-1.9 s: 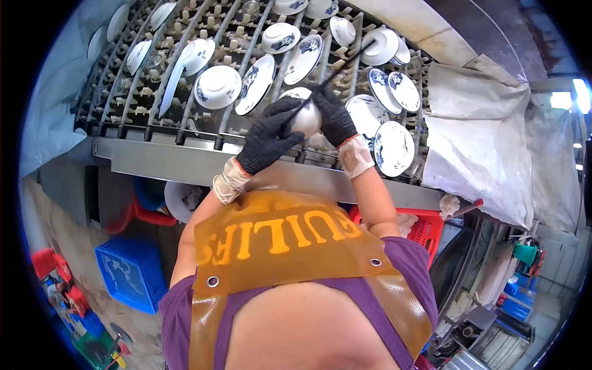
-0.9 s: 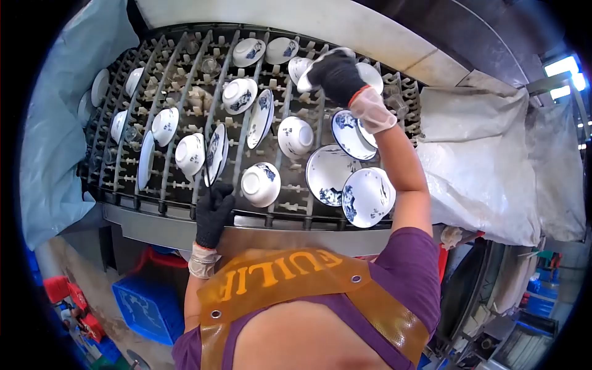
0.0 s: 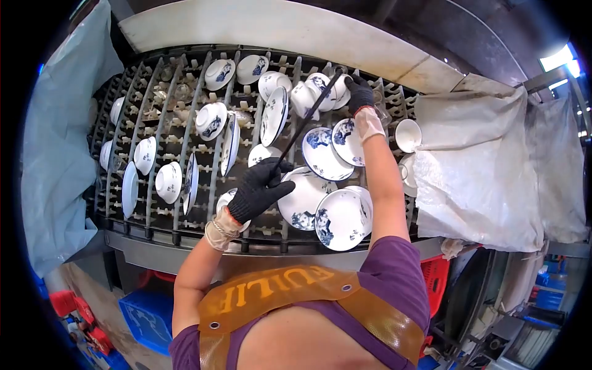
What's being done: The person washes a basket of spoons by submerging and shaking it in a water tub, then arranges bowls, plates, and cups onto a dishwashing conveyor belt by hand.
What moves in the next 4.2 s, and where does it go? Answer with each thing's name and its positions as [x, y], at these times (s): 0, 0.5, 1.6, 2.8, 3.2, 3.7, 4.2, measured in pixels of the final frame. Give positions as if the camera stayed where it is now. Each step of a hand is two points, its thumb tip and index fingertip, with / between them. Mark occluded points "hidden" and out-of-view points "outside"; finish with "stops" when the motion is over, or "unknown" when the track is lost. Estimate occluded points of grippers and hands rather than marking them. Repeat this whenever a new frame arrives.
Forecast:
thin black rod: [307, 120] hidden hidden hidden hidden [263, 232] [232, 288]
white bowl with blue pattern: [303, 99] [307, 110] [261, 221] stops
blue-rimmed floral plate: [326, 154] [326, 154] [334, 149] [318, 197] [311, 190] [306, 194] [306, 194]
large blue floral plate: [305, 198] [305, 198] [305, 198] [315, 201] [327, 193] stops
deep blue floral plate: [342, 219] [342, 219] [342, 219] [342, 219] [366, 193] [362, 201] [343, 167]
small blue floral plate: [350, 142] [350, 142] hidden [361, 137] stops
small white bowl: [340, 91] [349, 100] [345, 106] stops
left hand: [291, 189]/[289, 173] [308, 146]/[311, 136] [261, 215]/[257, 200] [315, 216]/[308, 214] [323, 206]/[313, 210] [321, 239]/[311, 250] [253, 269]/[259, 273]
right hand: [345, 78]/[347, 75] [326, 98]/[329, 92] [347, 129]/[352, 119] [328, 158]/[328, 135] [361, 188]/[369, 169] [368, 187]/[370, 175] [359, 89]/[363, 89]

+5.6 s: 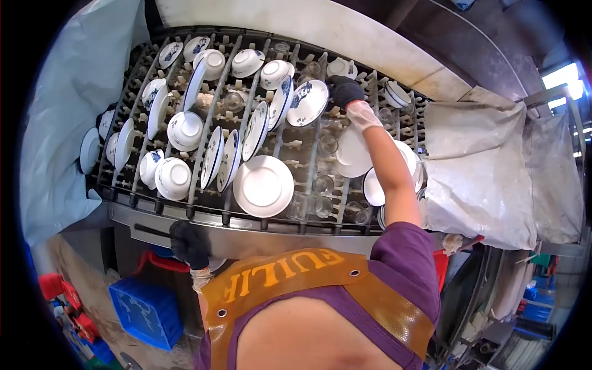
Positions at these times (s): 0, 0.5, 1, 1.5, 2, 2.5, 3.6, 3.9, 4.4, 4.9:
thin black rod: [157, 232] [176, 234] [239, 164] [252, 170] hidden hidden hidden [259, 178] [286, 160] [300, 180]
large white plate: [264, 186] [264, 186] [264, 186] [264, 184] [271, 184] hidden [293, 147] stops
small white plate: [352, 151] [352, 151] [352, 151] [364, 129] [354, 73] stops
small white floral plate: hidden hidden hidden [370, 160] [367, 145] [366, 126] [367, 117] stops
clear drinking glass: hidden hidden [301, 207] [301, 207] [301, 207] [301, 207] [299, 196] [281, 194] [291, 210] [290, 208]
clear drinking glass: hidden hidden [321, 207] [321, 207] [321, 207] [321, 207] [321, 207] [319, 209] [322, 188] [322, 188]
white bowl with dark rim: hidden hidden [378, 188] [378, 188] [378, 188] [378, 188] [354, 169] [365, 174] [362, 173] [359, 171]
left hand: [185, 227]/[189, 225] [196, 227]/[200, 227] [242, 190]/[236, 176] [253, 187]/[244, 172] [252, 191]/[250, 177] [308, 151]/[314, 145] [300, 205]/[287, 183] [288, 194]/[268, 182] [294, 199]/[287, 193] [311, 218]/[314, 214]
right hand: [326, 88]/[330, 81] [317, 83]/[320, 80] [327, 133]/[326, 118] [368, 135]/[376, 107] [370, 136]/[377, 121] [375, 136]/[367, 131] [334, 153]/[333, 141] [322, 214]/[317, 202] [323, 161]/[322, 149] [343, 153]/[343, 142]

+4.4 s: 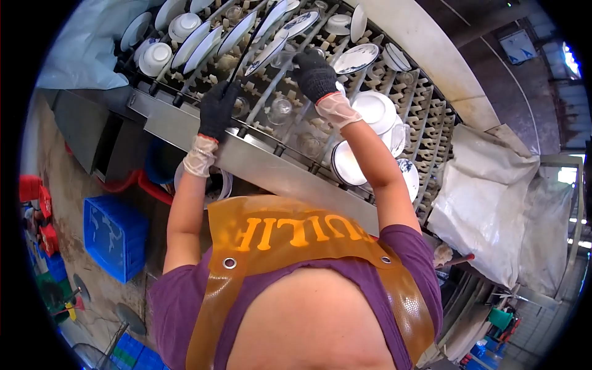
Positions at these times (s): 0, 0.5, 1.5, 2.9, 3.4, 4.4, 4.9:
thin black rod: [246, 48] [249, 64] [294, 84] [280, 134] [300, 142] [335, 141] [349, 147]
blue floral plate: hidden hidden [385, 134] [385, 134] [385, 134] [385, 134] [401, 125]
left hand: [239, 86]/[238, 86] [248, 110]/[253, 111] [286, 129]/[289, 129] [279, 161]/[276, 157] [294, 168]/[292, 162] [319, 178]/[317, 174] [327, 184]/[326, 179]
right hand: [289, 73]/[292, 63] [316, 78]/[321, 70] [392, 103]/[391, 102] [432, 85]/[438, 83] [388, 74]/[385, 54] [412, 115]/[420, 110] [388, 150]/[389, 140]

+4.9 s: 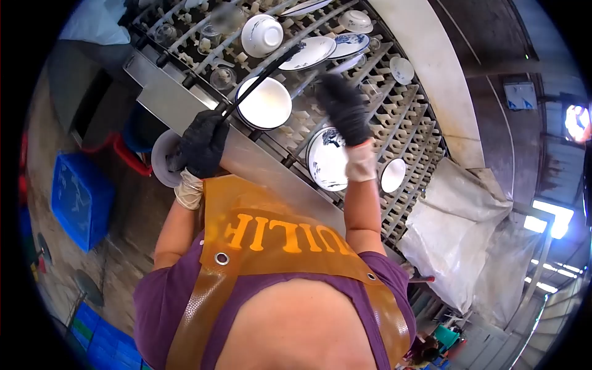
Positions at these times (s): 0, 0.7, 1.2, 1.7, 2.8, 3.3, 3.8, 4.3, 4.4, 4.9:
thin black rod: [261, 80] [270, 61] [272, 71] [275, 82] [293, 103] [324, 124] [351, 153] [358, 179] [362, 181] [372, 192]
white bowl with blue pattern: [265, 102] [313, 131] [354, 117] stops
stack of blue floral plates: [329, 159] [329, 159] [335, 165] [360, 164] [377, 155] stops
small white bowl with blue pattern: [393, 175] [393, 175] [393, 175] [393, 175] [422, 203] [408, 176] stops
left hand: [223, 123]/[221, 115] [243, 115]/[246, 113] [252, 127]/[254, 123] [260, 137]/[264, 134] [287, 151]/[288, 150] [312, 164]/[311, 162] [323, 180]/[324, 167] [338, 194]/[338, 180] [340, 196]/[337, 183] [346, 203]/[331, 200]
right hand: [315, 94]/[321, 82] [338, 121]/[329, 112] [353, 154]/[354, 146] [382, 163]/[386, 154] [415, 196]/[422, 196] [430, 165]/[432, 163] [414, 163]/[420, 157] [393, 181]/[399, 174] [391, 184]/[397, 177] [390, 214]/[393, 208]

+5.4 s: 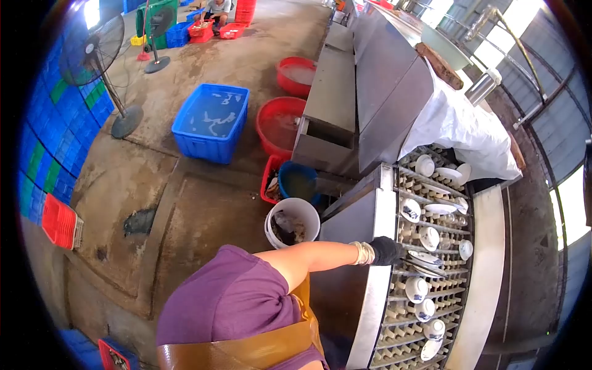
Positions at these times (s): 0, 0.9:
right hand: [374, 360]/[376, 361] outside

